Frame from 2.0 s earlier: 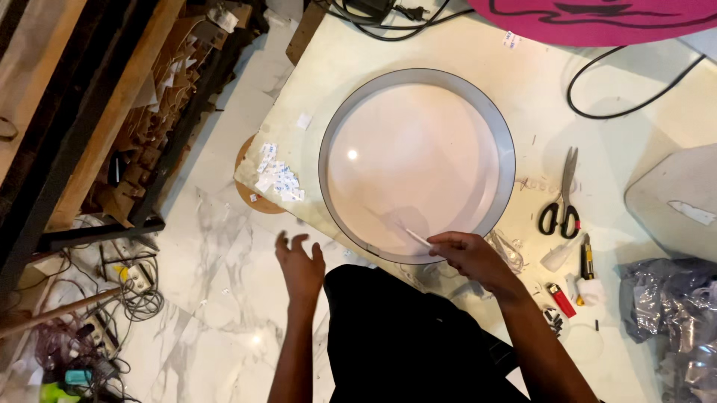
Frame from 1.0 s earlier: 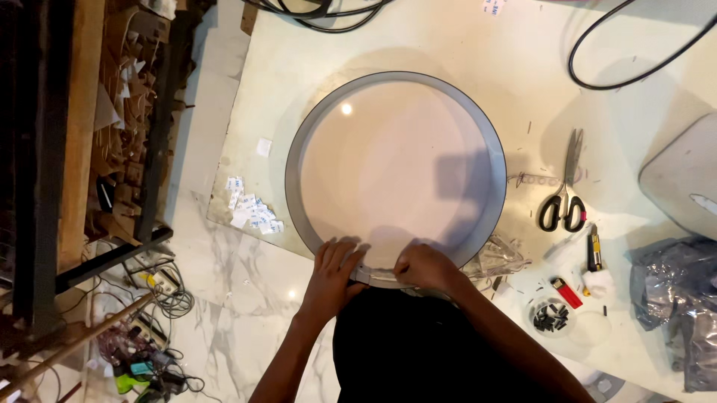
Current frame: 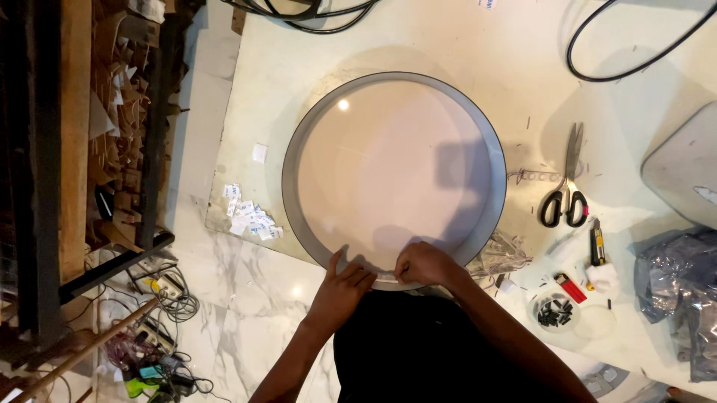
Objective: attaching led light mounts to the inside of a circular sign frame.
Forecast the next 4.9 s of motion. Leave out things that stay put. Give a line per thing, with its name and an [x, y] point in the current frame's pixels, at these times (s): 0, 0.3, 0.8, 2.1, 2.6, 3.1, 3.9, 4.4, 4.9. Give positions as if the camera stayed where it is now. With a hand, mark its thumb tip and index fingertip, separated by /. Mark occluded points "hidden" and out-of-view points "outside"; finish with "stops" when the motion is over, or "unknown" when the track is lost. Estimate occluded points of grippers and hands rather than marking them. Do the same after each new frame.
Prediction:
string of white LED modules: [392, 275] [392, 277] [392, 278] [397, 279] [439, 277] [417, 287] [411, 280] [413, 276] [417, 280]
left hand: [373, 286]/[375, 276] [377, 282]/[382, 275] [377, 281]/[381, 277] [377, 285]/[381, 278] [378, 288]/[381, 283] [361, 293]/[372, 277] [393, 288]/[390, 279] [387, 283]/[385, 280] [390, 269]/[399, 267]
right hand: [396, 280]/[390, 276] [395, 281]/[389, 278] [395, 284]/[390, 278] [396, 292]/[400, 276] [436, 289]/[445, 278] [422, 289]/[415, 282] [424, 289]/[427, 276] [425, 284]/[426, 275] [434, 286]/[432, 271]

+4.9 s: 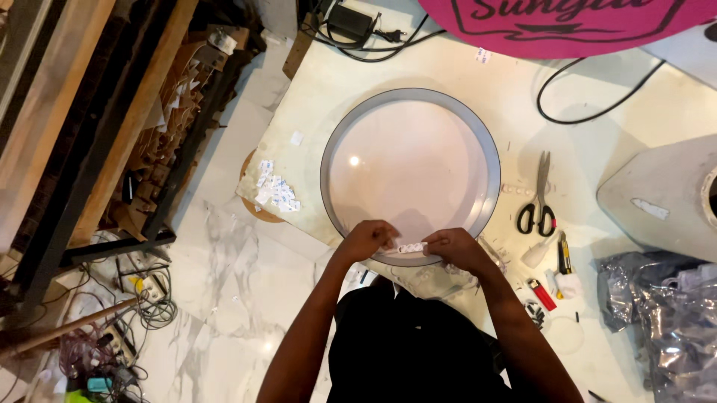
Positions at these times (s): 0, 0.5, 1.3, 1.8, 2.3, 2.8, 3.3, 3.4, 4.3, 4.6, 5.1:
string of white LED modules: [412, 247] [424, 250] [418, 259] [419, 261] [412, 249] [409, 244] [408, 242] [408, 245] [409, 256] [406, 258] [402, 255]
white adhesive backing strip: hidden hidden [325, 241] [309, 224] [315, 205] stops
left hand: [392, 234]/[399, 235] [417, 255]/[417, 256] [332, 236]/[331, 232] [324, 226]/[317, 213] [389, 253]/[388, 255] [379, 251]/[385, 251] [387, 251]/[387, 250] [386, 251]/[387, 251] [385, 262]/[386, 259] [384, 263]/[386, 259] [385, 263]/[390, 244]
right hand: [426, 250]/[426, 244] [424, 252]/[423, 248] [432, 262]/[431, 257] [430, 260]/[431, 264] [419, 239]/[424, 248] [425, 245]/[421, 243] [422, 241]/[421, 240] [423, 249]/[422, 245] [425, 256]/[421, 256] [420, 258]/[415, 257] [415, 258]/[410, 257]

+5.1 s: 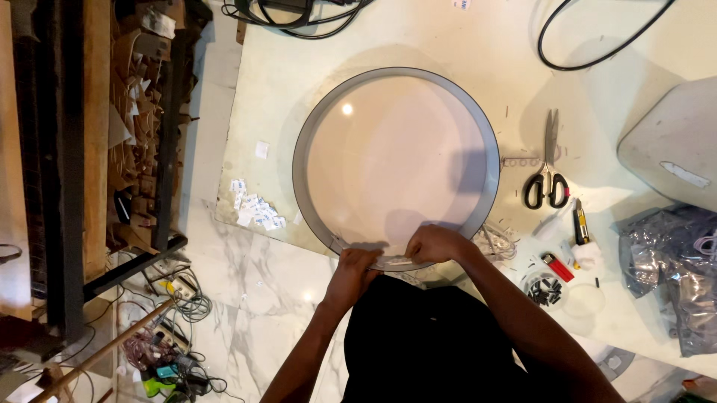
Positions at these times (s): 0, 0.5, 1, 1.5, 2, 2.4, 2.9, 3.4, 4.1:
left hand: [381, 272]/[382, 251] [380, 271]/[379, 268] [382, 274]/[379, 264] [384, 273]/[392, 261] [392, 271]/[393, 259] [391, 269]/[392, 260] [391, 269]/[393, 261] [389, 269]/[393, 261] [388, 269]/[390, 268]
right hand: [412, 262]/[407, 259] [408, 261]/[402, 259] [409, 263]/[402, 259] [410, 264]/[403, 257] [409, 264]/[403, 258] [409, 264]/[402, 258] [409, 265]/[403, 259] [414, 278]/[402, 260] [403, 266]/[402, 264]

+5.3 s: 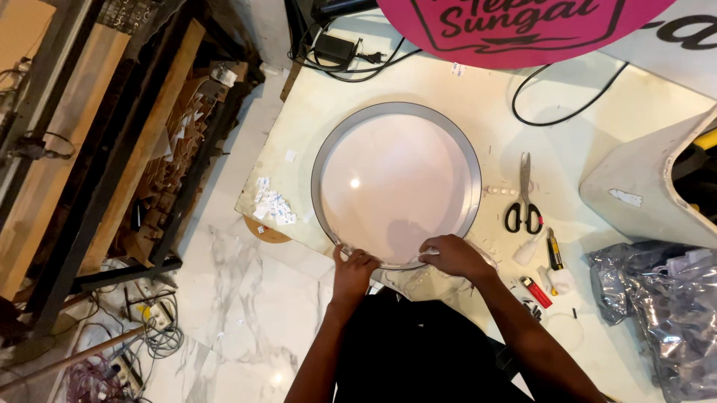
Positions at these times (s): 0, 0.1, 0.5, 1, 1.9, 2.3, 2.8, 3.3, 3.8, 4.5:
string of white LED modules: [427, 254] [423, 254] [406, 258] [405, 254] [390, 258] [400, 259] [407, 263] [400, 260] stops
white adhesive backing strip: hidden hidden hidden hidden hidden hidden hidden [344, 250] [293, 229] [296, 230]
left hand: [374, 264]/[379, 266] [366, 262]/[369, 263] [340, 251]/[347, 249] [382, 260]/[386, 257] [386, 262]/[388, 253] [398, 266]/[399, 260] [404, 268]/[401, 263] [353, 249]/[351, 243] [291, 235]/[284, 220] [382, 256]/[387, 253]
right hand: [421, 259]/[422, 253] [419, 258]/[417, 253] [403, 263]/[397, 253] [413, 258]/[414, 247] [398, 256]/[400, 257] [402, 258]/[404, 259] [406, 256]/[408, 259] [411, 255]/[412, 259] [408, 257]/[413, 261] [409, 251]/[412, 253]

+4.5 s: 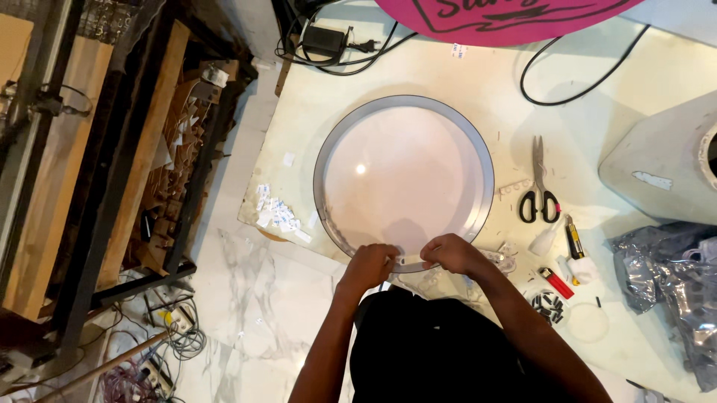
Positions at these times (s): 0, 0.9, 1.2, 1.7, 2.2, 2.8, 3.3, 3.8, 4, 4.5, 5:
left hand: [393, 261]/[398, 257] [383, 260]/[385, 259] [382, 264]/[385, 264] [381, 276]/[383, 263] [387, 273]/[382, 269] [390, 268]/[388, 253] [389, 271]/[388, 264] [394, 273]/[395, 257] [396, 271]/[397, 260] [395, 267]/[398, 261] [394, 271]/[396, 268]
right hand: [422, 256]/[424, 256] [416, 262]/[420, 259] [421, 258]/[416, 250] [419, 257]/[419, 257] [412, 262]/[410, 264] [408, 264]/[407, 267] [411, 262]/[406, 262] [412, 264]/[407, 264] [413, 262]/[406, 263] [412, 274]/[406, 265] [403, 271]/[403, 267]

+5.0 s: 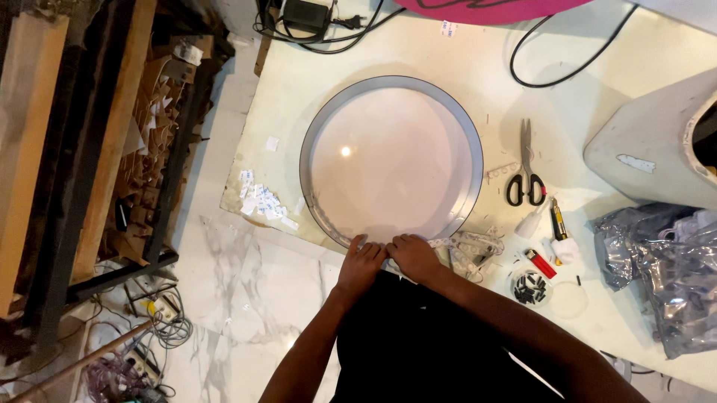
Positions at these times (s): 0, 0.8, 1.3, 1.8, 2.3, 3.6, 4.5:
string of white LED modules: [403, 251] [410, 247] [398, 254] [427, 249] [408, 249] [388, 245] [390, 247]
left hand: [383, 254]/[385, 251] [383, 253]/[382, 254] [386, 261]/[381, 254] [383, 261]/[375, 254] [353, 245]/[352, 238] [385, 255]/[383, 235] [379, 245]/[380, 238]
right hand: [391, 254]/[392, 250] [397, 259]/[400, 254] [407, 268]/[409, 257] [434, 257]/[434, 246] [416, 256]/[407, 247] [398, 246]/[399, 244] [399, 250]/[396, 248]

